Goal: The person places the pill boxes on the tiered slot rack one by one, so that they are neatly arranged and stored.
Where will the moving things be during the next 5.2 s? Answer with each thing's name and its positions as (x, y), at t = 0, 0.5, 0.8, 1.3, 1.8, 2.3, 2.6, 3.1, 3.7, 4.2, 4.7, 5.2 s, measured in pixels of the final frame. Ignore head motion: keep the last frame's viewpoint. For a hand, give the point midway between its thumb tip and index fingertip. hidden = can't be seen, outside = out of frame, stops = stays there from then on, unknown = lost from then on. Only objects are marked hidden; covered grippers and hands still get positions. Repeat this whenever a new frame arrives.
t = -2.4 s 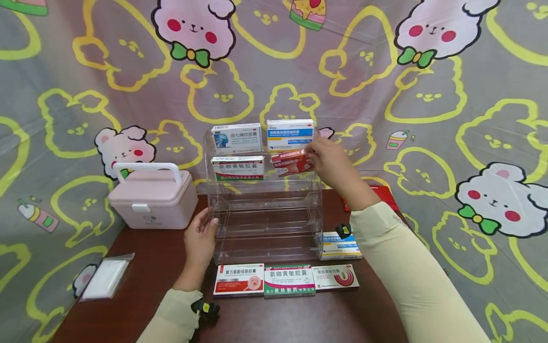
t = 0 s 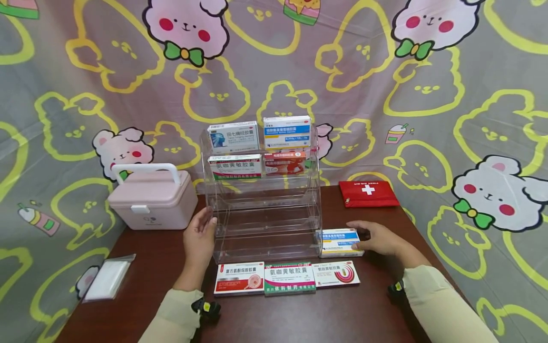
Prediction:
white, blue and yellow pill box: (340, 242) (342, 242) (349, 235) (355, 232) (357, 229) (371, 210) (369, 190) (319, 175) (279, 179) (270, 191) (255, 194) (242, 195)
right hand: (349, 236) (351, 238) (357, 231) (365, 229) (375, 227) (392, 214) (392, 198) (343, 178) (296, 175) (284, 183) (270, 184) (256, 185)

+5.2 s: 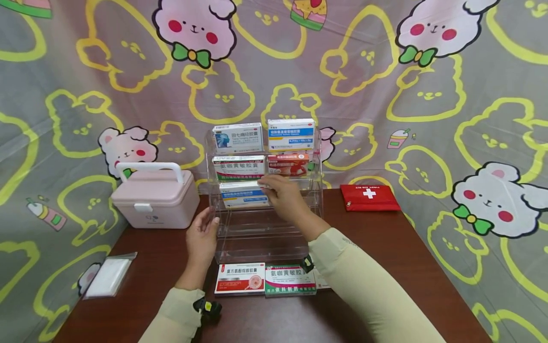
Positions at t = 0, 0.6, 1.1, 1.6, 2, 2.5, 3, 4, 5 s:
white pill box with red arc: (321, 281) (321, 281) (321, 281) (321, 281) (321, 281) (335, 270) (340, 270) (345, 273) (311, 187)
right hand: (259, 185) (256, 186) (266, 190) (315, 245) (343, 264) (345, 273) (346, 271) (357, 268) (329, 189)

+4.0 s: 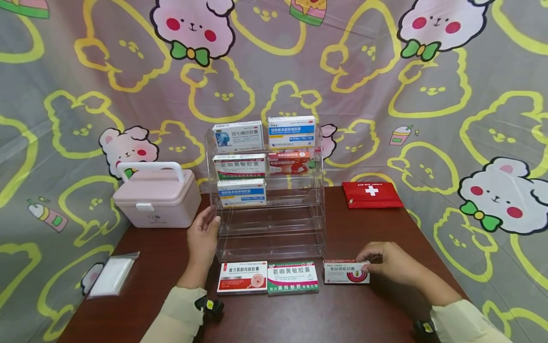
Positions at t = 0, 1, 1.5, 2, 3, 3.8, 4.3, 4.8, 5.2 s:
white pill box with red arc: (347, 272) (311, 186) (293, 176) (291, 188) (290, 192) stops
right hand: (359, 267) (330, 187) (310, 171) (302, 180) (303, 188) (310, 268) (310, 278) stops

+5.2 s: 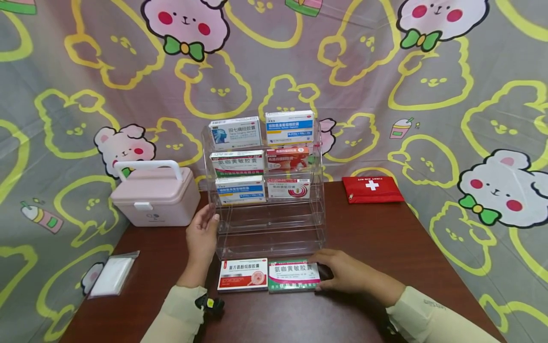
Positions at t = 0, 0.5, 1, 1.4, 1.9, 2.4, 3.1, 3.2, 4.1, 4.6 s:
white, green and magenta pill box: (295, 275) (303, 276) (308, 274) (306, 267) (288, 235) (272, 210) (252, 215) (251, 216) (243, 216) (244, 216)
right hand: (310, 276) (318, 269) (326, 267) (325, 259) (310, 229) (291, 204) (266, 210) (265, 210) (262, 213) (261, 261)

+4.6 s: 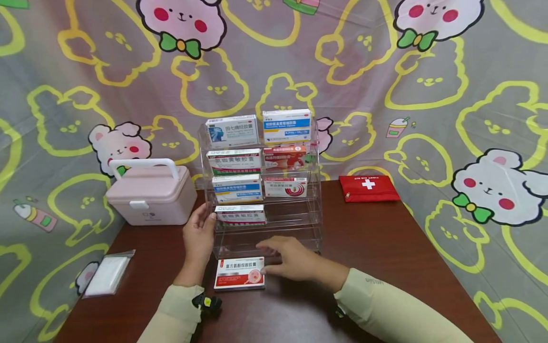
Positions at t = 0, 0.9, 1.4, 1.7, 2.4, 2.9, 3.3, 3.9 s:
white and red pill box with pink circle: (240, 273) (240, 273) (263, 278) (277, 271) (287, 262) (292, 200) (294, 197) (292, 206)
right hand: (258, 259) (254, 273) (274, 277) (288, 271) (304, 257) (314, 204) (314, 197) (308, 202)

